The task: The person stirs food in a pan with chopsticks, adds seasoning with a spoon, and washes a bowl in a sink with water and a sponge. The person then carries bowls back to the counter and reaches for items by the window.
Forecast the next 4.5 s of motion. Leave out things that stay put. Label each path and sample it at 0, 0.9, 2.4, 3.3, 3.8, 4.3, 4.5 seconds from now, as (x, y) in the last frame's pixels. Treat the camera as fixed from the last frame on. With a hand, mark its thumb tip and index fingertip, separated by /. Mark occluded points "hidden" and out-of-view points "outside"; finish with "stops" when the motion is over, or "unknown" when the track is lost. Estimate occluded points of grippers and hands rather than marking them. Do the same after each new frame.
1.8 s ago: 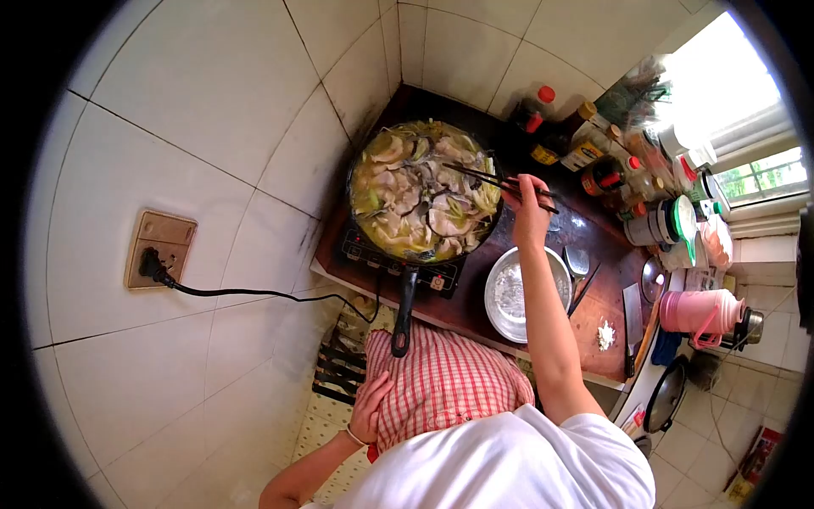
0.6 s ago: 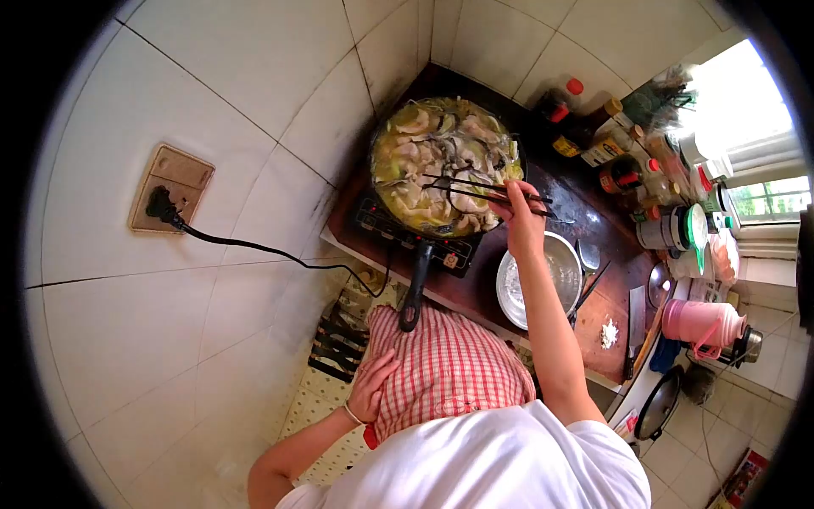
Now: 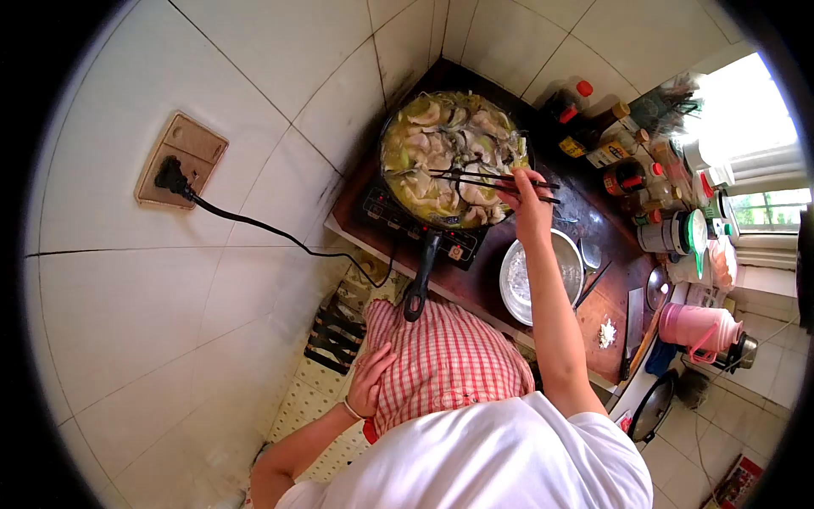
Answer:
pair of dark chopsticks: (496, 183) (495, 196) (515, 218) (537, 206) (519, 208) (547, 210) (564, 218)
right hand: (520, 172)/(515, 172) (520, 184)/(516, 182) (533, 208)/(528, 207) (549, 204)/(550, 203) (538, 202)/(533, 200) (568, 207)/(561, 207) (587, 215)/(580, 213)

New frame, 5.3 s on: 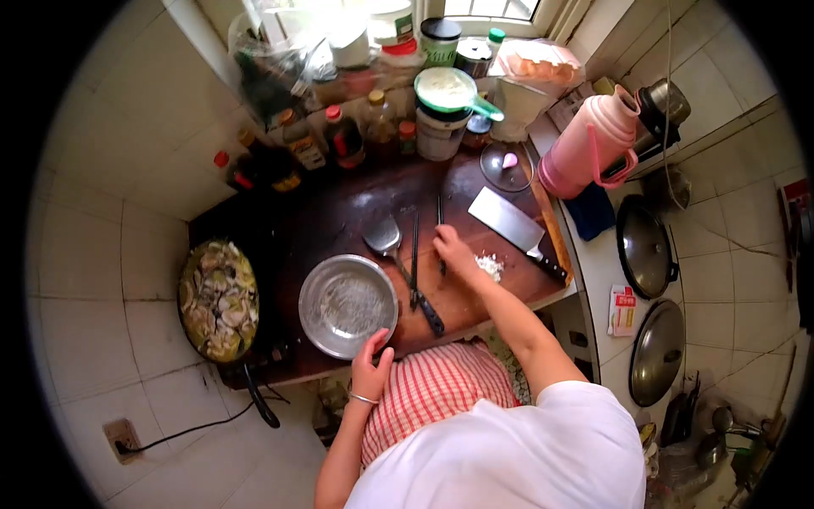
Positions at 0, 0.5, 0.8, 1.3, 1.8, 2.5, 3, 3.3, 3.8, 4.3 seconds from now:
clear seasoning box with pink lid: (520, 62) (520, 62) (530, 63) (389, 249) (286, 364) (256, 395) (232, 397) (223, 390) (226, 410) (250, 424)
small cream seasoning spoon: hidden hidden hidden hidden (278, 360) (240, 396) (234, 383) (218, 372) (134, 306) (148, 273)
left hand: (389, 352)/(384, 333) (406, 307)/(399, 289) (448, 262)/(444, 245) (413, 289)/(403, 274) (294, 383)/(292, 380) (262, 414)/(254, 408) (238, 417)/(233, 411) (228, 410)/(224, 405) (229, 431)/(232, 424) (258, 440)/(249, 434)
right hand: (440, 247)/(437, 241) (529, 73)/(541, 71) (541, 65)/(545, 67) (407, 285)/(415, 285) (308, 392)/(293, 384) (245, 391)/(241, 386) (235, 378)/(238, 375) (218, 364)/(222, 364) (134, 299)/(140, 298) (146, 268)/(153, 263)

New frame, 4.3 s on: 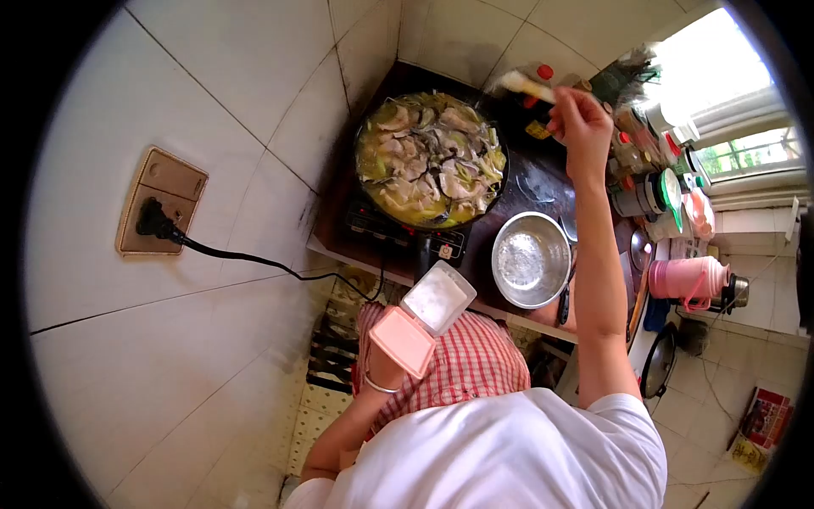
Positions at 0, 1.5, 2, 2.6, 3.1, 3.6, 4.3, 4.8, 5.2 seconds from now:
clear seasoning box with pink lid: (429, 310) (434, 261) (407, 266) (400, 286) (417, 263) (522, 230) (713, 225) (696, 208) (696, 205)
small cream seasoning spoon: (529, 87) (442, 258) (477, 140) (527, 112) (475, 83) (605, 217) hidden hidden hidden
left hand: (423, 333)/(414, 321) (433, 294)/(417, 280) (407, 295)/(393, 288) (394, 310)/(383, 309) (413, 297)/(407, 280) (511, 265)/(514, 248) (710, 228)/(708, 230) (701, 217)/(699, 215) (633, 284)/(625, 275)
right hand: (559, 93)/(552, 94) (469, 250)/(465, 248) (514, 142)/(507, 145) (546, 123)/(544, 119) (493, 103)/(495, 95) (619, 220)/(616, 216) (632, 323)/(631, 320) (642, 301)/(643, 296) (594, 266)/(593, 262)

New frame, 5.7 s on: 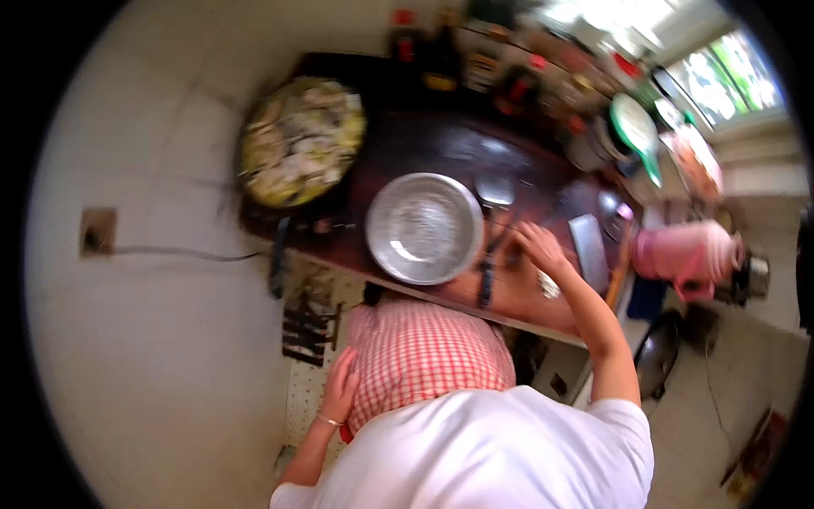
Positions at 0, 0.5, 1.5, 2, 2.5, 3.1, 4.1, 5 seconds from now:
pair of dark chopsticks: (524, 232) (407, 172) (358, 142) (330, 137) (336, 142) (324, 144) (321, 153) (334, 139)
left hand: (357, 374)/(354, 353) (262, 368)/(273, 347) unknown
right hand: (528, 247)/(516, 233) (400, 162)/(397, 151) (367, 129)/(365, 132) (339, 122)/(338, 125) (373, 113)/(368, 119) (337, 123)/(337, 130) (321, 140)/(322, 144) (337, 120)/(337, 126)

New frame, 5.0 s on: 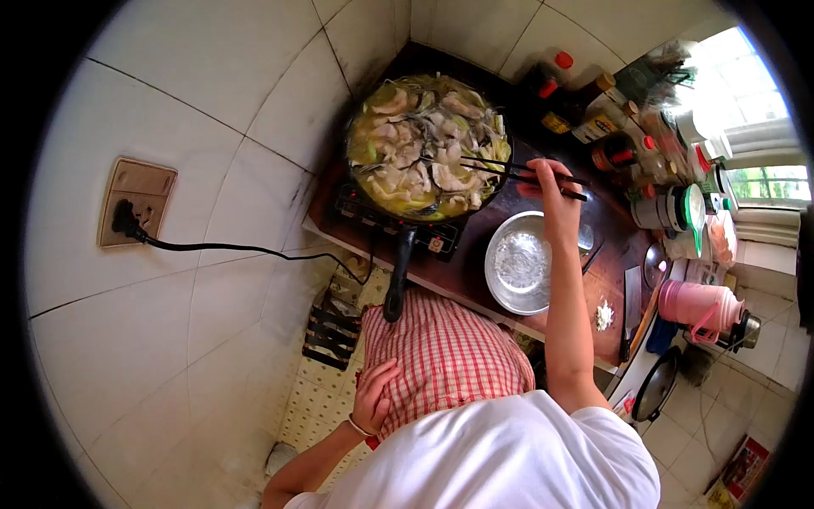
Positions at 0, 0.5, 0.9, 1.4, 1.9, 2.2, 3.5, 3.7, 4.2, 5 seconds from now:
pair of dark chopsticks: (524, 174) (487, 168) (459, 167) (462, 133) (452, 154) (460, 155) (422, 174) (434, 176) (433, 174) (442, 107)
right hand: (541, 161)/(530, 163) (508, 162)/(497, 160) (473, 159)/(463, 160) (489, 118)/(478, 123) (463, 147)/(453, 149) (465, 150)/(460, 152) (434, 202)/(424, 194) (432, 193)/(426, 182) (440, 186)/(429, 173) (466, 99)/(454, 102)

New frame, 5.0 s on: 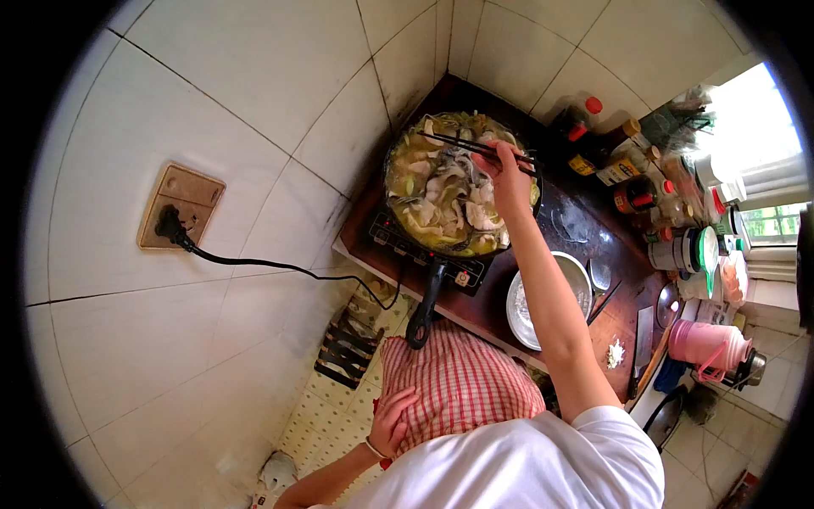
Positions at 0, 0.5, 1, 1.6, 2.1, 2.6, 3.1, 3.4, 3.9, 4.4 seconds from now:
pair of dark chopsticks: (481, 149) (503, 138) (497, 156) (487, 160) (524, 170) (513, 181) (498, 178) (492, 157) (460, 145) (431, 170)
right hand: (504, 144)/(492, 145) (524, 130)/(513, 133) (515, 149)/(503, 150) (505, 155)/(493, 152) (534, 166)/(524, 162) (508, 182)/(507, 177) (496, 179)/(495, 172) (488, 158)/(487, 149) (455, 148)/(453, 142) (433, 163)/(430, 161)

